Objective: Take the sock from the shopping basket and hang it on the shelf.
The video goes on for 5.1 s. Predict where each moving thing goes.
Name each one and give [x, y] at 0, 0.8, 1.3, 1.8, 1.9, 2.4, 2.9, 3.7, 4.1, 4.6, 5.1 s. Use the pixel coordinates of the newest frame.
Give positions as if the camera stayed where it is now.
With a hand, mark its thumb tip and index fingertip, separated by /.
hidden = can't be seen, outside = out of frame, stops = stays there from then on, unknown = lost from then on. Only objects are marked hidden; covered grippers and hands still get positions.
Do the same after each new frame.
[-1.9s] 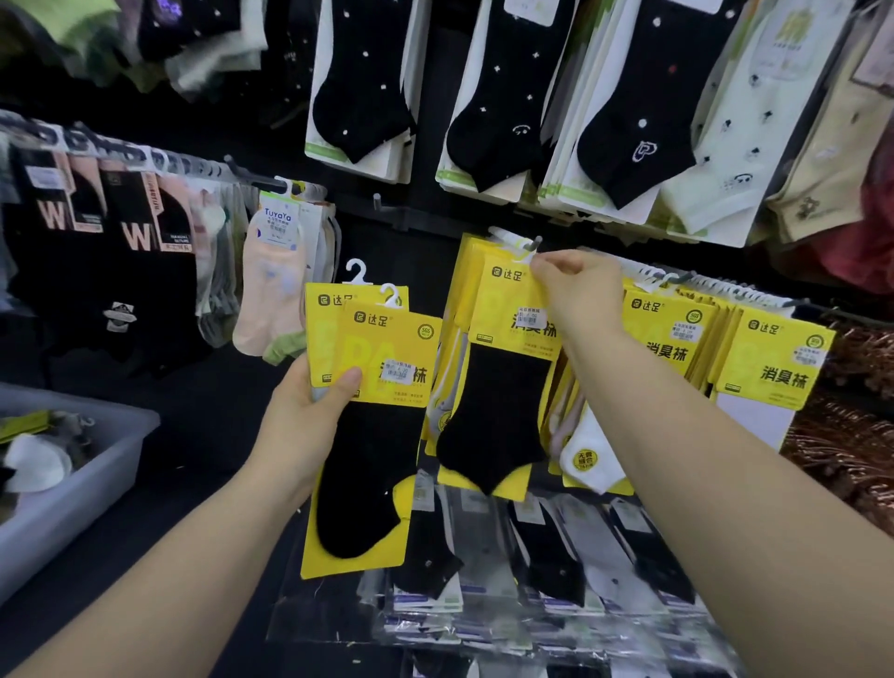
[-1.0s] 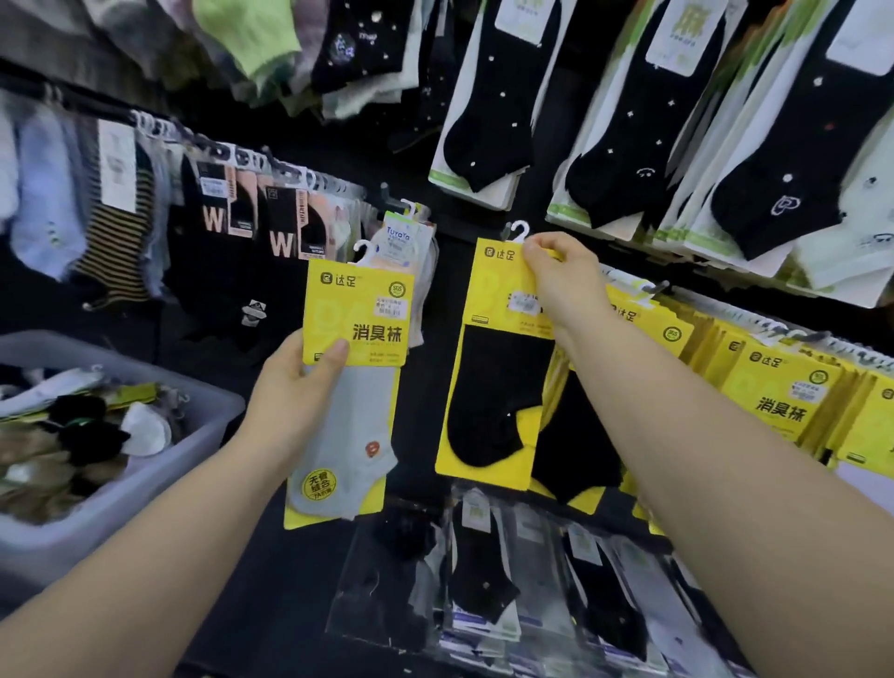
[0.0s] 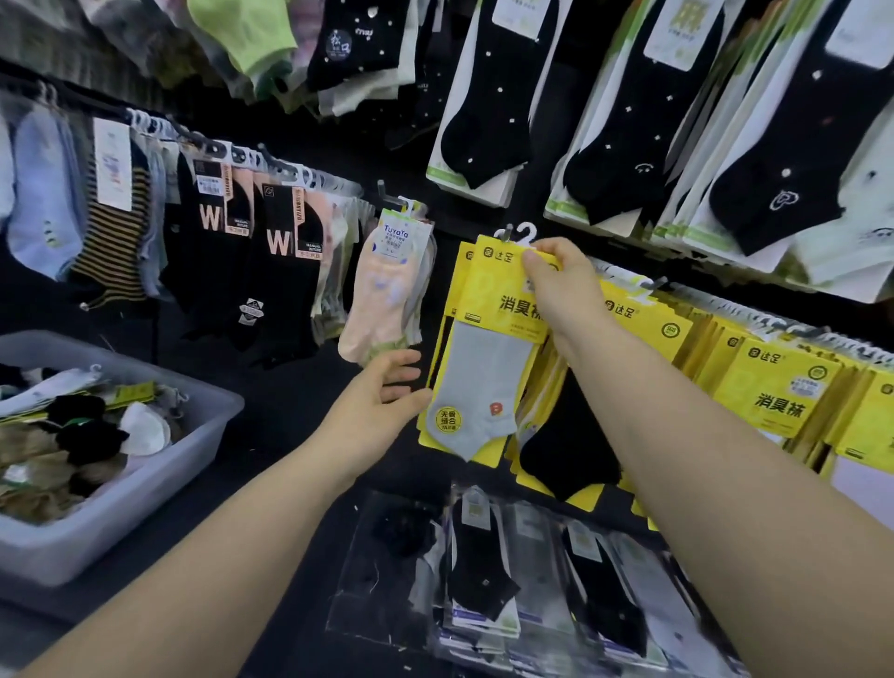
gray socks on yellow card: [489, 350] [470, 334] stops
bunch of yellow sock packs: hidden hidden outside outside outside outside outside outside outside outside [382, 544]
gray socks on yellow card: hidden hidden hidden hidden hidden hidden hidden outside outside outside [423, 588]
left hand: [429, 388]/[424, 352] [452, 513]/[466, 496] outside outside outside outside outside outside outside [511, 662]/[494, 658] [402, 544]/[410, 530]
right hand: [531, 247]/[524, 247] [482, 486]/[486, 470] outside outside outside outside outside outside outside [523, 621]/[555, 565] [438, 492]/[452, 477]

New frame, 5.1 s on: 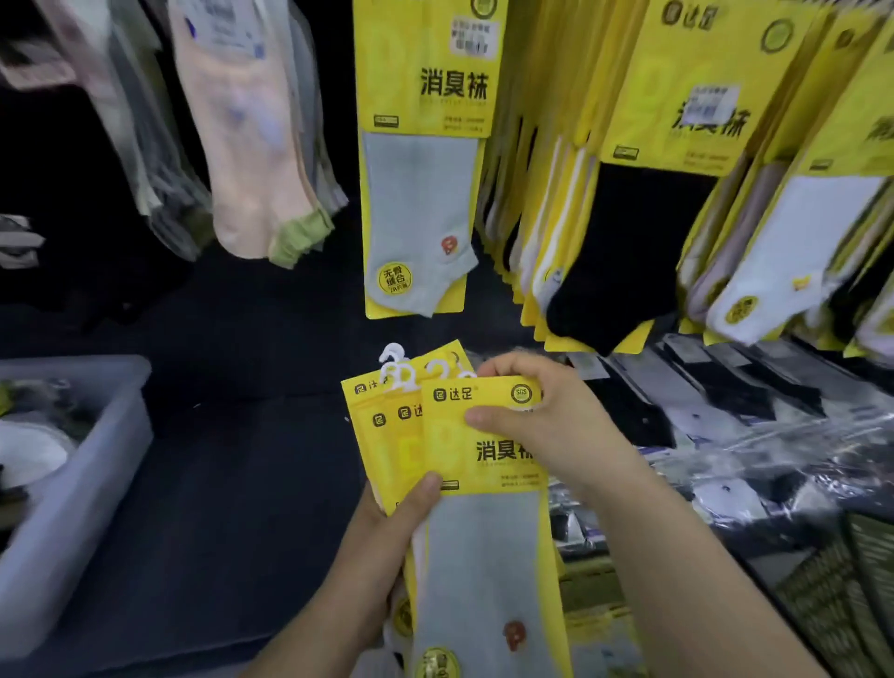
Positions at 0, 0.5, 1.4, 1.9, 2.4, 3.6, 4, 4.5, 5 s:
bunch of yellow sock packs: [412, 496] [312, 409] [215, 459] [244, 427] [268, 424] [204, 485] [191, 443] [120, 409] [195, 414]
gray socks on yellow card: [489, 531] [398, 459] [380, 79] [416, 38] [416, 38] hidden hidden hidden hidden
white socks on yellow card: hidden hidden hidden hidden outside hidden [396, 223] [413, 144] hidden
black socks on yellow card: hidden hidden hidden hidden hidden hidden [75, 508] outside hidden
left hand: [437, 484]/[432, 450] [343, 409]/[381, 399] [239, 348]/[242, 339] [267, 316]/[305, 312] [253, 301]/[257, 320] [249, 393]/[283, 351] [234, 339]/[199, 317] [181, 313]/[148, 270] [262, 277]/[250, 247]
right hand: [459, 406]/[471, 381] [440, 192]/[422, 209] [368, 147]/[480, 80] [339, 166]/[326, 143] outside [334, 334]/[347, 274] [519, 8]/[542, 20] outside [143, 202]/[308, 123]

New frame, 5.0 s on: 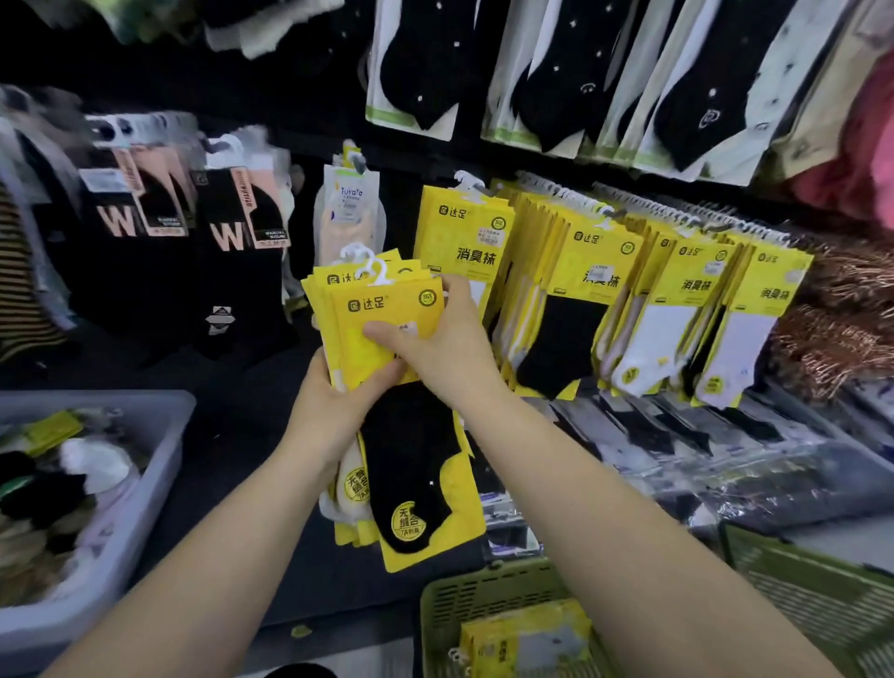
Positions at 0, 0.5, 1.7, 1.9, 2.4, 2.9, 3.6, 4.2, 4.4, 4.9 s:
bunch of yellow sock packs: [388, 412] [382, 405] [362, 413] [350, 409] [358, 405] [329, 402] [380, 399] [356, 398] stops
black socks on yellow card: [408, 419] [465, 366] [446, 251] [446, 251] [446, 251] hidden hidden hidden hidden hidden
black socks on yellow card: hidden [389, 412] [378, 420] [412, 418] [446, 391] [459, 289] [448, 236] [448, 236] [448, 236] hidden
cream socks on yellow card: hidden hidden hidden [345, 420] [361, 408] [330, 403] [416, 400] [479, 354] [475, 335] [453, 286]
left hand: [407, 358]/[371, 335] [394, 364]/[364, 343] [379, 370]/[351, 340] [373, 370]/[348, 345] [372, 364]/[344, 347] [337, 355]/[311, 346] [383, 345]/[368, 331] [349, 346]/[328, 333] [351, 343]/[328, 330] [352, 341]/[334, 327]
right hand: [361, 325]/[416, 285] [499, 251]/[512, 250] [363, 317]/[410, 284] [396, 329]/[423, 285] [457, 265]/[455, 265] [478, 182]/[472, 181] [414, 297]/[439, 275] [470, 244]/[471, 230] [480, 231]/[485, 224] [481, 190]/[474, 179]

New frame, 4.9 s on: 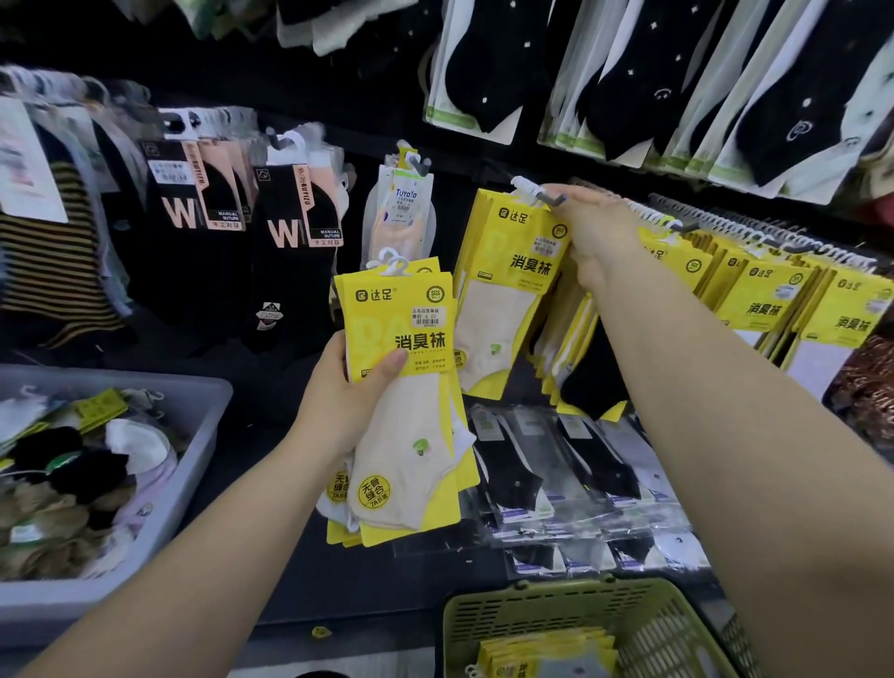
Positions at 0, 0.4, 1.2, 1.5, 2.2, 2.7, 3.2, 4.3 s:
bunch of yellow sock packs: [398, 403] [429, 407] [383, 414] [394, 407] [412, 409] [387, 411] [430, 437] [378, 421]
cream socks on yellow card: [506, 296] [530, 252] [530, 252] hidden hidden hidden hidden hidden
cream socks on yellow card: [405, 405] [436, 407] [529, 323] [509, 293] [513, 230] [513, 230] hidden hidden
cream socks on yellow card: hidden hidden [388, 416] [401, 411] [498, 372] [524, 327] [532, 263] hidden
white socks on yellow card: hidden hidden hidden hidden [417, 386] [394, 400] [461, 423] [519, 306]
left hand: [400, 347]/[382, 330] [438, 348]/[415, 327] [375, 348]/[358, 332] [389, 337]/[372, 320] [416, 346]/[412, 324] [389, 353]/[377, 327] [460, 375]/[430, 324] [394, 378]/[381, 347]
right hand: [542, 198]/[537, 186] [435, 289]/[478, 275] [540, 202]/[538, 208] [543, 234]/[586, 228] [539, 270]/[549, 243] [557, 211]/[555, 210] [435, 322]/[461, 298] [548, 183]/[539, 186]

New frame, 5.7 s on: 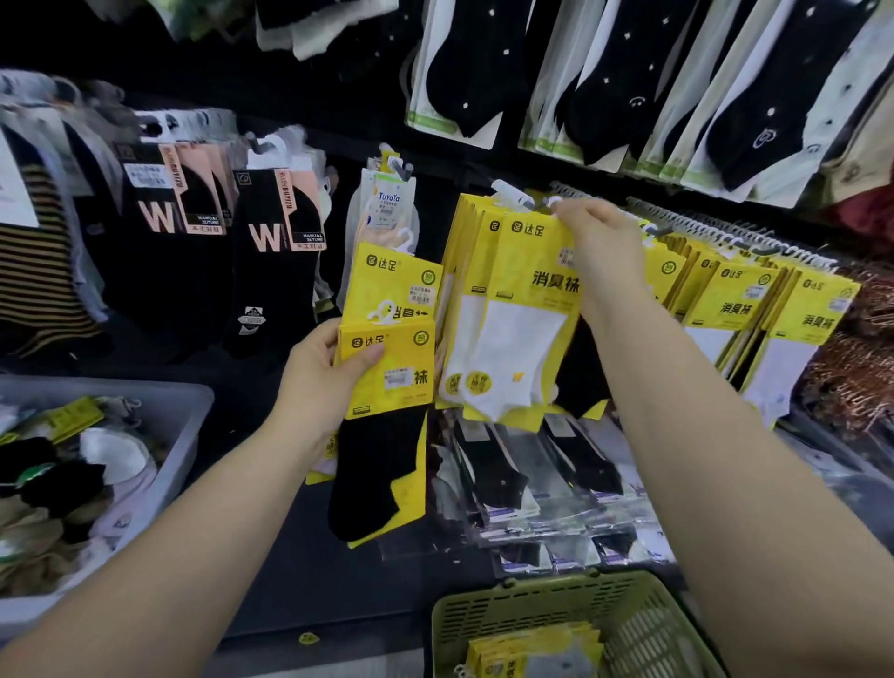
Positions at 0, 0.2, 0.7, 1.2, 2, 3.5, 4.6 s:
bunch of yellow sock packs: [384, 405] [380, 404] [377, 399] [388, 395] [440, 395] hidden hidden
white socks on yellow card: [524, 319] [504, 312] [482, 305] [456, 248] [467, 221] [467, 221] hidden
black socks on yellow card: [381, 431] [379, 431] [374, 430] [385, 426] [461, 433] [497, 252] hidden
gray socks on yellow card: hidden hidden hidden hidden hidden [461, 424] [494, 258]
lilac socks on yellow card: [388, 301] [380, 299] [377, 298] [393, 296] [426, 330] [406, 370] [423, 372]
left hand: [381, 340]/[378, 321] [370, 340]/[365, 321] [367, 342]/[365, 322] [387, 340]/[383, 322] [437, 342]/[432, 323] [428, 350]/[422, 331] [415, 326]/[428, 310]
right hand: [555, 203]/[547, 206] [532, 199]/[530, 200] [482, 269]/[497, 242] [466, 242]/[462, 228] [480, 309]/[479, 307] [461, 312]/[461, 305] [503, 249]/[545, 232]

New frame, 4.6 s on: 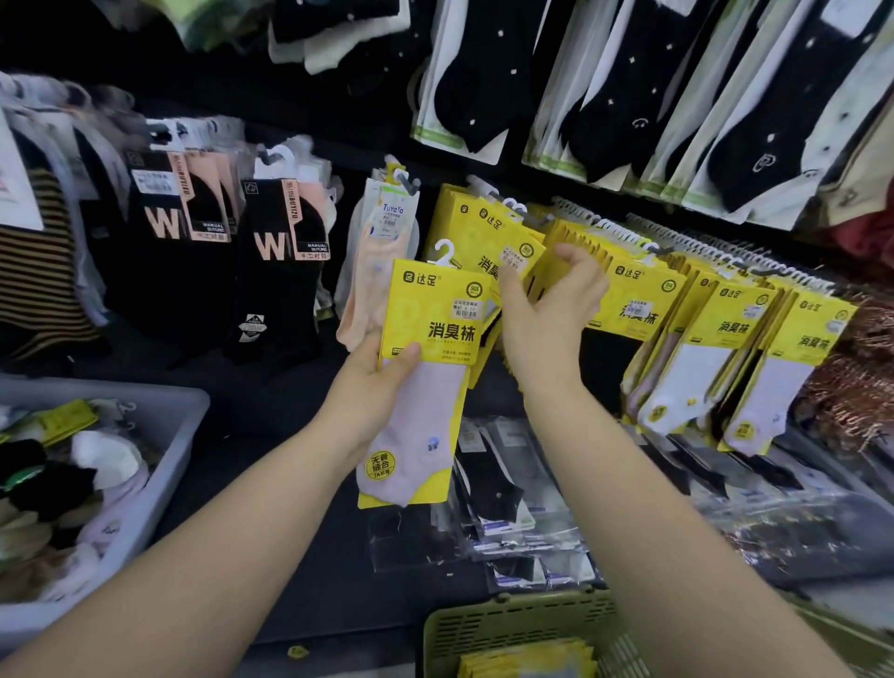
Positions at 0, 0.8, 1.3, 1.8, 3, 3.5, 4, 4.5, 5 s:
gray socks on yellow card: [496, 273] [448, 296] hidden hidden hidden hidden hidden hidden hidden
lilac socks on yellow card: [423, 384] [503, 334] [474, 290] [474, 276] stops
gray socks on yellow card: hidden hidden hidden hidden outside outside outside [561, 598] [514, 353]
small bunch of yellow sock packs: [528, 661] [528, 661] [528, 661] [528, 661] [538, 672] outside [571, 657] [525, 573] [401, 448]
left hand: [416, 338]/[429, 322] [415, 376]/[427, 355] [417, 385]/[430, 370] [437, 400]/[453, 385] outside outside [543, 620]/[535, 596] [520, 515]/[521, 498] [407, 390]/[411, 382]
right hand: [505, 265]/[547, 249] [532, 227]/[529, 223] [481, 255]/[486, 222] [471, 334]/[479, 305] outside/[497, 642] outside [561, 618]/[565, 585] [560, 486]/[577, 462] [552, 260]/[550, 268]

